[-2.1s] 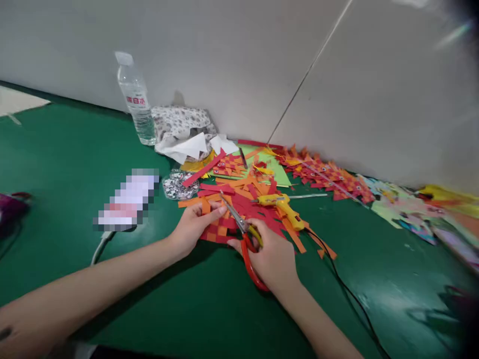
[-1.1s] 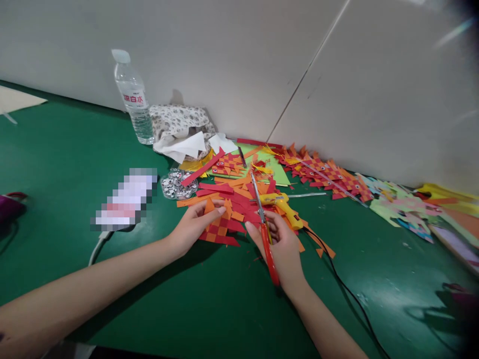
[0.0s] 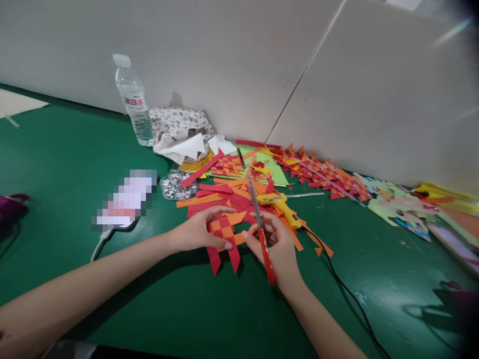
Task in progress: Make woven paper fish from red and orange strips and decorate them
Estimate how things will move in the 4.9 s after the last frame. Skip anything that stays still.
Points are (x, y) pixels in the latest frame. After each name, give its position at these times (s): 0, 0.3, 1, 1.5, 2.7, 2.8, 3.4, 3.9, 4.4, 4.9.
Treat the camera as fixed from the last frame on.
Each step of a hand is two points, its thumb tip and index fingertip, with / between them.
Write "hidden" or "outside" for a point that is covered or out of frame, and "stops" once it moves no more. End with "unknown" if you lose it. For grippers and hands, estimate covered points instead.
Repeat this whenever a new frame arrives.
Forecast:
scissors with red and yellow handles: (260, 226) (270, 226) (266, 229) (262, 231) (275, 223) (271, 224) (286, 219) (273, 225) (270, 224) (260, 235)
red and orange woven paper fish: (224, 232) (236, 211) (233, 208) (234, 209) (235, 215) (238, 220) (249, 210) (238, 218) (214, 187) (211, 183)
left hand: (234, 244)/(237, 211) (229, 211)/(225, 204) (237, 232)/(234, 215) (239, 231)/(237, 235) (235, 237)/(228, 245) (235, 242)/(227, 251) (238, 242)/(234, 247) (238, 246)/(238, 237) (224, 207)/(219, 214) (220, 202)/(215, 211)
right hand: (246, 233)/(254, 215) (249, 227)/(260, 213) (244, 226)/(257, 214) (241, 230)/(253, 217) (253, 224)/(263, 208) (250, 229)/(258, 209) (264, 218)/(273, 203) (251, 226)/(261, 207) (255, 228)/(263, 210) (250, 245)/(251, 220)

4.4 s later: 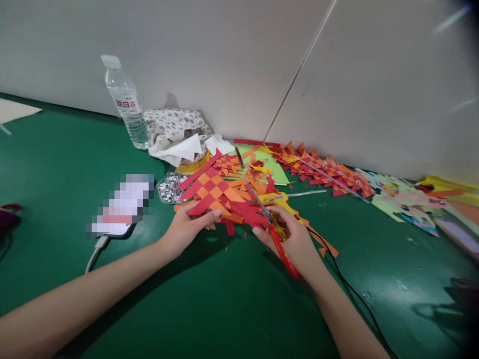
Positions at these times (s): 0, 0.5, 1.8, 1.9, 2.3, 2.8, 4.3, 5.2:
scissors with red and yellow handles: (271, 225) (261, 238) (258, 238) stops
right hand: (256, 230)/(264, 211) (251, 248)/(251, 222) (244, 251)/(250, 222) (243, 251)/(249, 222) (243, 252)/(249, 224) (244, 250)/(250, 228) (241, 251)/(249, 226) (240, 249)/(247, 226)

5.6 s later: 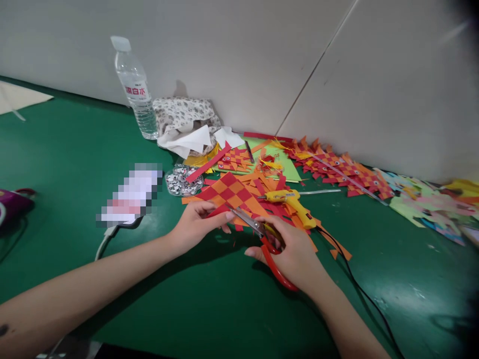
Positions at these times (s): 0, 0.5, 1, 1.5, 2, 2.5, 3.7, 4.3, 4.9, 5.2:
scissors with red and yellow handles: (263, 236) (263, 237) (262, 237) (290, 220) (280, 230) (279, 231) (287, 227) (287, 229) (286, 228) (283, 229)
red and orange woven paper fish: (228, 193) (228, 192) (230, 192) (223, 184) (247, 212) (252, 221) (245, 208) (244, 213) (240, 212) (238, 232)
left hand: (235, 213)/(230, 223) (236, 213)/(231, 224) (233, 208)/(227, 221) (227, 197)/(225, 211) (247, 229)/(242, 241) (247, 237)/(243, 247) (245, 223)/(234, 234) (241, 227)/(241, 217) (235, 219)/(238, 215) (226, 217)/(243, 219)
right hand: (247, 250)/(257, 222) (245, 249)/(257, 222) (244, 249)/(257, 221) (269, 221)/(279, 207) (256, 239)/(258, 215) (255, 238)/(253, 225) (267, 226)/(272, 210) (260, 235)/(271, 216) (267, 223)/(270, 214) (256, 232)/(265, 215)

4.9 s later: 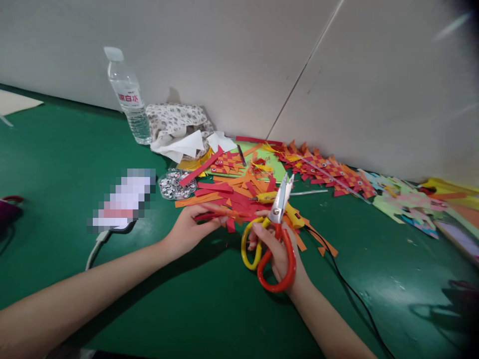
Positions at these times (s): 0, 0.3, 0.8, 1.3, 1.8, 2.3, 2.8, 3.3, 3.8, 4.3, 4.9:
scissors with red and yellow handles: (274, 227) (271, 228) (281, 225) (291, 222) (283, 225) (285, 224) (275, 227) (277, 227) (271, 231) (274, 234) (253, 234)
red and orange woven paper fish: (231, 213) (229, 232) (238, 222) (249, 210) (245, 212) (220, 221) (221, 245) (252, 242) (222, 213) (217, 205) (202, 196)
left hand: (226, 220)/(229, 216) (217, 218)/(233, 220) (212, 195)/(220, 195) (231, 227)/(230, 210) (230, 214)/(225, 218) (222, 205)/(222, 198) (235, 238)/(236, 221) (228, 223)/(238, 212) (238, 267)/(248, 240) (235, 222)/(233, 230) (221, 208)/(222, 209)
right hand: (256, 223)/(259, 214) (246, 232)/(255, 216) (253, 228)/(266, 211) (264, 219)/(279, 203) (256, 225)/(269, 208) (262, 219)/(270, 209) (249, 233)/(259, 215) (256, 226)/(261, 211) (248, 230)/(259, 212) (248, 229)/(261, 214) (237, 247)/(250, 212)

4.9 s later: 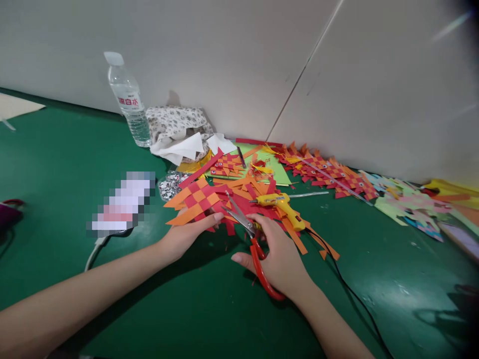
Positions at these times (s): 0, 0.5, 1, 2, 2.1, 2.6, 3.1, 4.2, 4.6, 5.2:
right hand: (237, 251)/(249, 214) (236, 253)/(247, 220) (235, 254)/(247, 220) (237, 255)/(247, 224) (237, 256)/(246, 228) (236, 254)/(248, 232) (237, 252)/(250, 231) (233, 252)/(245, 225) stops

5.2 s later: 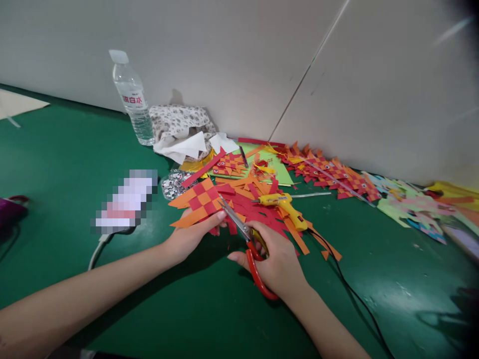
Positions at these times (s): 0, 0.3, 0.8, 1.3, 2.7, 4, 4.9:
scissors with red and yellow handles: (249, 239) (249, 240) (249, 239) (250, 240) (260, 233) (274, 235) (271, 237)
red and orange woven paper fish: (203, 199) (204, 200) (204, 199) (201, 197) (203, 199) (231, 239) (231, 242)
left hand: (225, 209)/(223, 218) (224, 210)/(223, 219) (225, 209)/(223, 217) (217, 200)/(221, 219) (215, 204)/(218, 220) (238, 256)/(229, 262) (238, 259)/(225, 265)
right hand: (234, 251)/(246, 226) (234, 250)/(247, 227) (233, 248)/(246, 226) (234, 250)/(248, 225) (241, 237)/(258, 211) (252, 236)/(260, 219) (251, 236)/(259, 216)

